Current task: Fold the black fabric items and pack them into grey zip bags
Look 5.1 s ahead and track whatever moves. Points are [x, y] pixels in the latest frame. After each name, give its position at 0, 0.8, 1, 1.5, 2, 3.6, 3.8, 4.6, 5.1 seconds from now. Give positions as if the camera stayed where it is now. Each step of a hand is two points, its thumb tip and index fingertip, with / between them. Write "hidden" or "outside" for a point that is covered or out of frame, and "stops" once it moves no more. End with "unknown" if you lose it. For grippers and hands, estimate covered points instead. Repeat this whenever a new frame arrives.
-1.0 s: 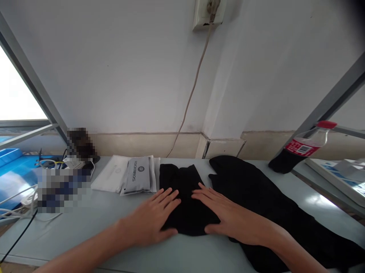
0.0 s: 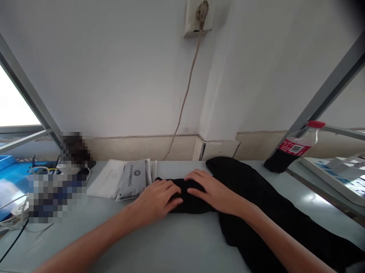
black fabric item: [187, 197] [187, 204] [189, 207] [193, 197] [184, 199] [192, 219] [195, 224] [186, 214] [169, 177]
translucent grey zip bag: [107, 179] [107, 179] [108, 181] [111, 179] [148, 197] [165, 185] [169, 188] [156, 186] [144, 166]
left hand: [178, 197]/[179, 191] [127, 164]/[129, 167] [120, 174]/[116, 175] [115, 166]/[115, 170] [162, 186]/[160, 192] [165, 180]/[160, 167] [169, 191]/[163, 164] [162, 179]/[160, 178] [148, 163]/[144, 161]
right hand: [190, 188]/[185, 181] [183, 186]/[187, 187] [180, 188]/[185, 183] [187, 181]/[188, 180] [181, 184]/[179, 175] [178, 176]/[173, 178] [176, 179]/[173, 176] [171, 189]/[167, 183] [171, 196]/[163, 199]

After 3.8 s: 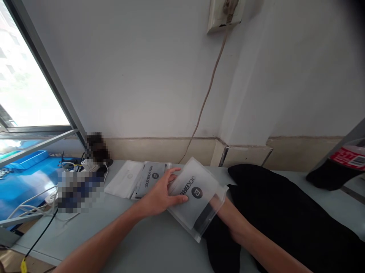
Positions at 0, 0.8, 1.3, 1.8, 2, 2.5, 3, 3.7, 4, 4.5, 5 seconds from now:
black fabric item: [219, 239] [208, 226] [187, 182] [195, 177] [205, 179] [209, 181] [211, 185] [213, 220] [201, 203] [203, 224] [195, 216]
translucent grey zip bag: [196, 197] [179, 193] [166, 170] [172, 179] [178, 182] [185, 192] [188, 198] [204, 219] [196, 199] [201, 217] [190, 212]
left hand: [189, 198]/[181, 167] [180, 184]/[177, 182] [165, 165]/[160, 163] [171, 171]/[168, 170] [176, 175]/[173, 172] [177, 176]/[180, 182] [177, 176]/[184, 182] [179, 178]/[179, 197] [190, 191]/[189, 181] [192, 192]/[194, 194] [191, 192]/[193, 195]
right hand: [197, 185]/[191, 182] [191, 195]/[186, 188] [192, 204]/[181, 205] [202, 178]/[197, 186] [201, 179]/[197, 181] [201, 183]/[194, 183] [196, 191]/[187, 183] [202, 212]/[192, 196] [201, 182]/[192, 189] [195, 201]/[190, 191] [194, 201]/[190, 199]

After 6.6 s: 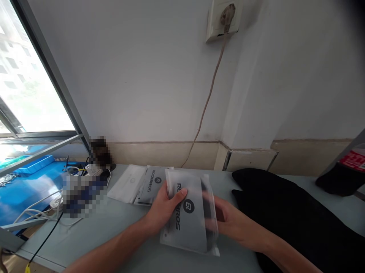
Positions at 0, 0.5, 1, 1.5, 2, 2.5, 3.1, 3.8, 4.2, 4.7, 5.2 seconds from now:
black fabric item: [193, 214] [197, 218] [193, 219] [182, 192] [191, 197] [194, 221] [199, 221] [206, 215] [187, 182] hidden hidden
translucent grey zip bag: [190, 212] [197, 215] [195, 216] [182, 191] [191, 196] [193, 218] [198, 217] [205, 212] [187, 181] [153, 186] [157, 188]
left hand: [185, 187]/[184, 183] [196, 204]/[190, 185] [193, 201]/[189, 185] [179, 182]/[174, 175] [170, 175]/[167, 166] [179, 192]/[173, 188] [180, 198]/[181, 189] [177, 191]/[171, 198] [180, 181]/[182, 183] [150, 169]/[143, 158] [169, 181]/[166, 168]
right hand: [201, 217]/[185, 198] [201, 215]/[185, 193] [197, 217]/[185, 188] [210, 186]/[200, 182] [208, 188]/[206, 186] [208, 195]/[214, 201] [210, 182]/[211, 190] [217, 176]/[219, 185] [215, 181]/[216, 186] [190, 210]/[192, 220] [188, 213]/[191, 222]

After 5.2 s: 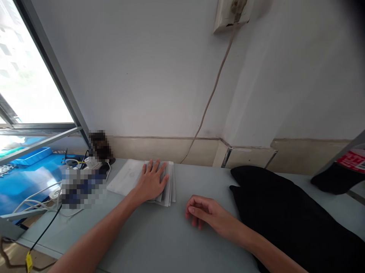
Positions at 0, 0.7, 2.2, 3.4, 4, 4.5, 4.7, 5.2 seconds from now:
black fabric item: [288, 216] [288, 216] [288, 216] [306, 235] [261, 233] [220, 231] [216, 230] [207, 204]
left hand: [168, 176]/[166, 163] [168, 178]/[166, 166] [136, 172]/[130, 172] [135, 171]/[129, 169] [205, 220]/[201, 175] [187, 159]/[185, 158] [201, 190]/[199, 189] [197, 200]/[189, 180]
right hand: [187, 206]/[189, 216] [186, 208]/[189, 218] [256, 173]/[259, 173] [271, 169]/[278, 172] unknown

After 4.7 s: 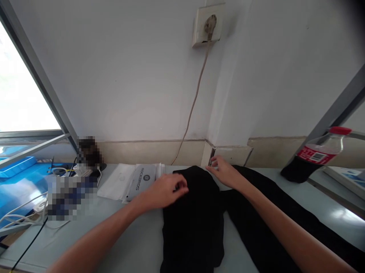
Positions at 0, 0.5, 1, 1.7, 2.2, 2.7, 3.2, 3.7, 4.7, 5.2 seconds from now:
black fabric item: [194, 220] [190, 198] [194, 200] [196, 206] [202, 221] [203, 213] [200, 224] [195, 214] [201, 207] [198, 195]
left hand: [189, 188]/[187, 188] [187, 199]/[179, 180] [189, 207]/[180, 183] [208, 261]/[206, 220] [189, 189]/[191, 186] [179, 169]/[181, 170] [189, 222]/[185, 218] [182, 246]/[188, 238] [183, 200]/[181, 201] [180, 180]/[181, 179]
right hand: [206, 165]/[209, 162] [202, 182]/[202, 167] [204, 191]/[202, 183] [212, 190]/[212, 184] [208, 176]/[215, 181] [218, 174]/[218, 173] [212, 206]/[207, 201] [222, 262]/[214, 247] [208, 192]/[203, 190] [206, 184]/[206, 183]

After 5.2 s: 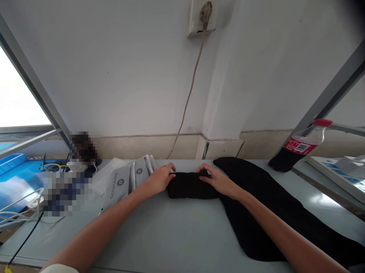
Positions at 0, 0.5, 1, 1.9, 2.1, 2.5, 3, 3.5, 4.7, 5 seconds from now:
translucent grey zip bag: [117, 189] [117, 189] [117, 189] [126, 184] stops
black fabric item: [191, 186] [195, 185] [189, 189] [201, 204] [201, 204] [204, 206] [200, 197] [197, 198] [192, 206] [191, 206]
translucent grey zip bag: [104, 175] [104, 175] [104, 175] [104, 175] [104, 175] [109, 178] [113, 152] [154, 176] [162, 187] [161, 188]
left hand: [175, 173]/[175, 172] [190, 195]/[189, 180] [194, 211]/[189, 185] [139, 175]/[137, 170] [125, 169]/[125, 166] [117, 173]/[110, 169] [117, 149]/[111, 140] [161, 165]/[161, 161] [166, 176]/[172, 187] [169, 178]/[169, 186]
right hand: [199, 176]/[199, 175] [203, 175]/[202, 172] [192, 188]/[187, 176] [167, 177]/[169, 176] [168, 179]/[171, 174] [190, 202]/[195, 195] [188, 178]/[189, 183] [185, 174]/[183, 176] [180, 186]/[178, 192] [179, 187]/[175, 190]

